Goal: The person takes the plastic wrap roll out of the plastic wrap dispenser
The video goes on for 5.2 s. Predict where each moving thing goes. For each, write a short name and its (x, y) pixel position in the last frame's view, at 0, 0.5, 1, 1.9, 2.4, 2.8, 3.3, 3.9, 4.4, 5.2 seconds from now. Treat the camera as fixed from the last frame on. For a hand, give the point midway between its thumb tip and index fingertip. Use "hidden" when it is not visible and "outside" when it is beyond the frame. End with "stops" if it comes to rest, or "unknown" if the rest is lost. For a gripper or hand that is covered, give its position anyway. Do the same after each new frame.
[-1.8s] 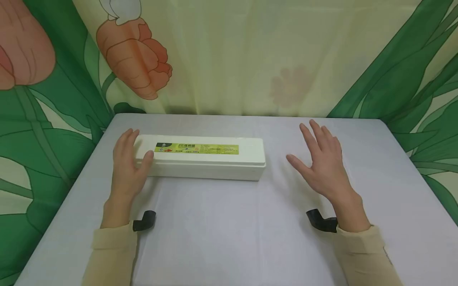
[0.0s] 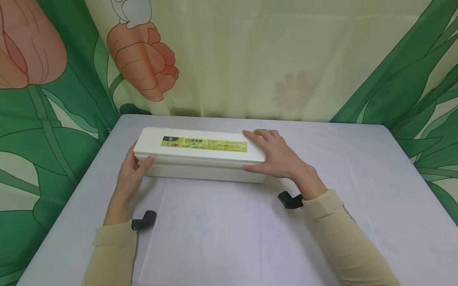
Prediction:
white dispenser lid with yellow-green label: (205, 145) (226, 130) (274, 133) (348, 168) (349, 173) (343, 181) stops
right hand: (247, 151) (272, 145) (320, 158) (387, 200) (384, 206) (371, 215) (362, 220) (298, 163) (254, 153) (246, 164)

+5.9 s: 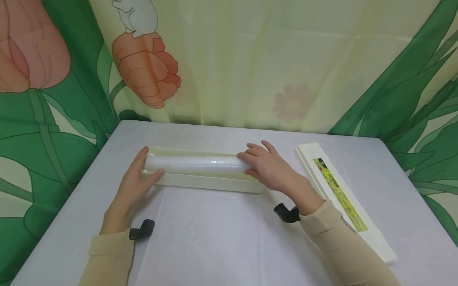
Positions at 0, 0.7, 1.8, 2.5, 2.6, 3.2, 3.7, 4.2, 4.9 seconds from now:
plastic wrap roll: (205, 164) (205, 163) (205, 164) (216, 165) (219, 164) (242, 159) (269, 158) (295, 158) (319, 174)
right hand: (246, 165) (237, 164) (236, 167) (252, 171) (255, 170) (279, 171) (304, 174) (328, 179) (349, 194)

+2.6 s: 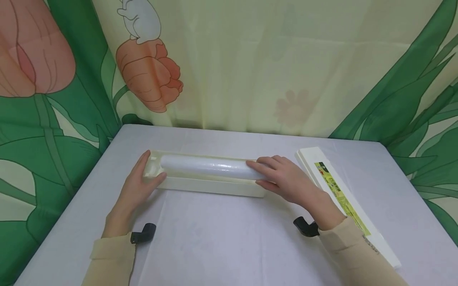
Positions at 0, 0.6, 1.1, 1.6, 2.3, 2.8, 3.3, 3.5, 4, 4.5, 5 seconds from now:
plastic wrap roll: (221, 168) (244, 163) (270, 161) (297, 162) (320, 177) (320, 182) (312, 191) (309, 192) (305, 195) stops
right hand: (256, 174) (281, 175) (305, 178) (330, 182) (351, 197) (354, 206) (339, 219) (331, 223) (324, 227) stops

